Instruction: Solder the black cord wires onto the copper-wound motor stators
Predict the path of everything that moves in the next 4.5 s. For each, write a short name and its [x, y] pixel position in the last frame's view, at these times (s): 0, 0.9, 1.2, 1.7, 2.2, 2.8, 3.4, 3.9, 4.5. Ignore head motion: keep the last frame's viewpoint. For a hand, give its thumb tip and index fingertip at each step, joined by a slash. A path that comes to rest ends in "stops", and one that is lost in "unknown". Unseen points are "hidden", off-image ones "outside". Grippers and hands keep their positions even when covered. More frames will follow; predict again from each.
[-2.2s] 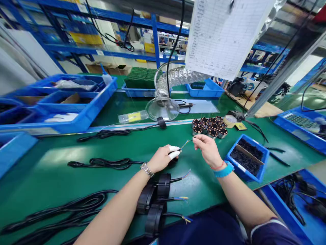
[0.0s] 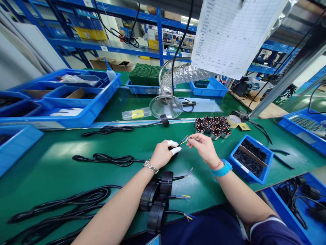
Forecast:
black cord with round housing: [171, 152] [172, 153] [172, 153] [173, 154] [173, 152] [165, 136] [159, 125] stops
black cord with round housing: [167, 183] [167, 183] [167, 183] [167, 183] [167, 183] [167, 183] [167, 183] [169, 166] [171, 159]
left hand: [180, 149]/[179, 147] [181, 150]/[180, 149] [182, 150]/[180, 150] [181, 151]/[183, 150] [179, 146]/[180, 143] [99, 159]/[105, 154] [60, 241]/[78, 206] [75, 172]/[84, 170] [171, 156]/[176, 150]
right hand: [188, 140]/[188, 139] [193, 139]/[191, 137] [193, 139]/[191, 138] [193, 139]/[192, 141] [182, 151]/[181, 149] [170, 144]/[165, 142] [179, 173]/[175, 167] [187, 163]/[185, 163] [190, 154]/[191, 155]

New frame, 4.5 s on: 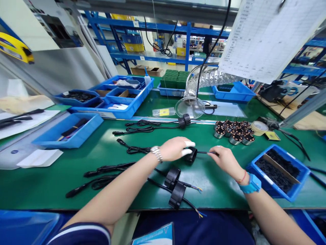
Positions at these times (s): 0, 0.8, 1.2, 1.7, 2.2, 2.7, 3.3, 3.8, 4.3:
black cord with round housing: [190, 154] [194, 158] [197, 157] [196, 156] stops
left hand: [191, 151]/[196, 147] [203, 153]/[203, 153] [203, 153]/[202, 152] [203, 152]/[201, 150] [201, 151]/[201, 150] [201, 152]/[201, 151] [202, 151]/[202, 151] [202, 147]/[202, 151] [202, 148]/[203, 151]
right hand: [209, 153]/[209, 155] [211, 144]/[207, 148] [211, 140]/[209, 148] [262, 161]/[259, 165] [269, 173]/[266, 174] [266, 168]/[266, 171] [269, 168]/[266, 169] [229, 144]/[228, 144] [216, 140]/[215, 139]

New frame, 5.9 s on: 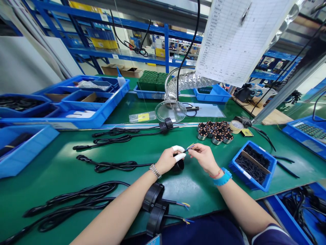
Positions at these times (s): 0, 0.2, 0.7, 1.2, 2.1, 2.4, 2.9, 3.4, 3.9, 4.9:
black cord with round housing: [178, 165] [178, 164] [178, 164] [178, 164] [177, 158] [177, 158] [173, 154] [175, 137] [173, 139] [173, 139]
black cord with round housing: [153, 197] [153, 197] [153, 197] [153, 197] [153, 197] [153, 197] [153, 197] [153, 197] [153, 197] [169, 168]
left hand: [186, 155]/[185, 153] [185, 154]/[186, 156] [185, 155]/[186, 156] [184, 154]/[187, 155] [183, 153]/[182, 151] [184, 154]/[182, 153] [161, 152]/[166, 142] [113, 148]/[115, 145] [94, 174]/[103, 165] [187, 168]/[187, 167]
right hand: [189, 151]/[189, 152] [196, 146]/[194, 145] [197, 145]/[194, 143] [189, 153]/[187, 154] [196, 144]/[195, 144] [187, 148]/[187, 151] [178, 159]/[178, 155] [177, 139]/[178, 138] [176, 188]/[175, 186] [191, 161]/[187, 160]

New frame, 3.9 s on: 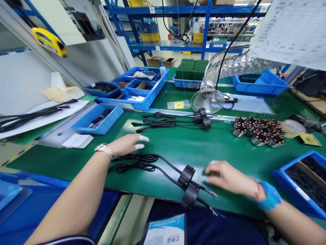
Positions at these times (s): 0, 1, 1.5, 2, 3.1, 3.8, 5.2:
black cord with round housing: [186, 177] [204, 157] [206, 159] [207, 156] [205, 156] [203, 154] [206, 156]
left hand: [145, 145]/[149, 140] [221, 162]/[220, 161] [217, 160]/[216, 157] [216, 159]/[214, 153] [215, 158]/[215, 153] [214, 156]/[214, 154] [214, 153]/[216, 155]
right hand: [207, 177]/[206, 175] [227, 157]/[222, 155] [226, 152]/[221, 154] [250, 160]/[244, 158] [303, 179]/[297, 177] [296, 169]/[294, 169] [218, 150]/[218, 149]

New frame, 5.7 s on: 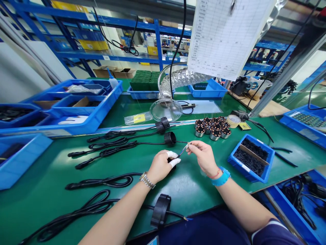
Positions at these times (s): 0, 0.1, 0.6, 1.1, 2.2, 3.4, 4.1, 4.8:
left hand: [179, 160]/[178, 159] [179, 160]/[178, 159] [179, 160]/[179, 160] [180, 160]/[178, 159] [179, 160]/[178, 159] [177, 159]/[181, 161] [178, 160]/[181, 166] [162, 157]/[166, 147]
right hand: [189, 145]/[188, 145] [189, 145]/[187, 145] [189, 146]/[187, 145] [189, 146]/[188, 146] [190, 146]/[189, 148] [193, 147]/[191, 146] [192, 147]/[190, 144] [177, 171]/[174, 170]

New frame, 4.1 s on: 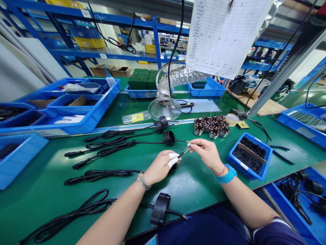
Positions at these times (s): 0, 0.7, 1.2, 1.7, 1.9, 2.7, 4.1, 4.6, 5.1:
black cord with round housing: [171, 166] [167, 160] [160, 140] [160, 143] stops
black cord with round housing: [160, 209] [160, 209] [160, 209] [165, 207] [163, 196] [172, 168] stops
left hand: [177, 159]/[180, 165] [161, 156]/[164, 146] [95, 160]/[96, 156] [181, 214]/[177, 221] [174, 194]/[173, 201] [179, 165]/[181, 163] [184, 167]/[182, 163] [180, 164]/[179, 168] [180, 162]/[181, 161]
right hand: [191, 146]/[189, 143] [176, 170]/[173, 169] [165, 151]/[161, 149] [180, 156]/[177, 153] [197, 159]/[193, 157] [247, 158]/[246, 159] [186, 158]/[186, 161] [181, 161]/[179, 158] [188, 148]/[186, 147]

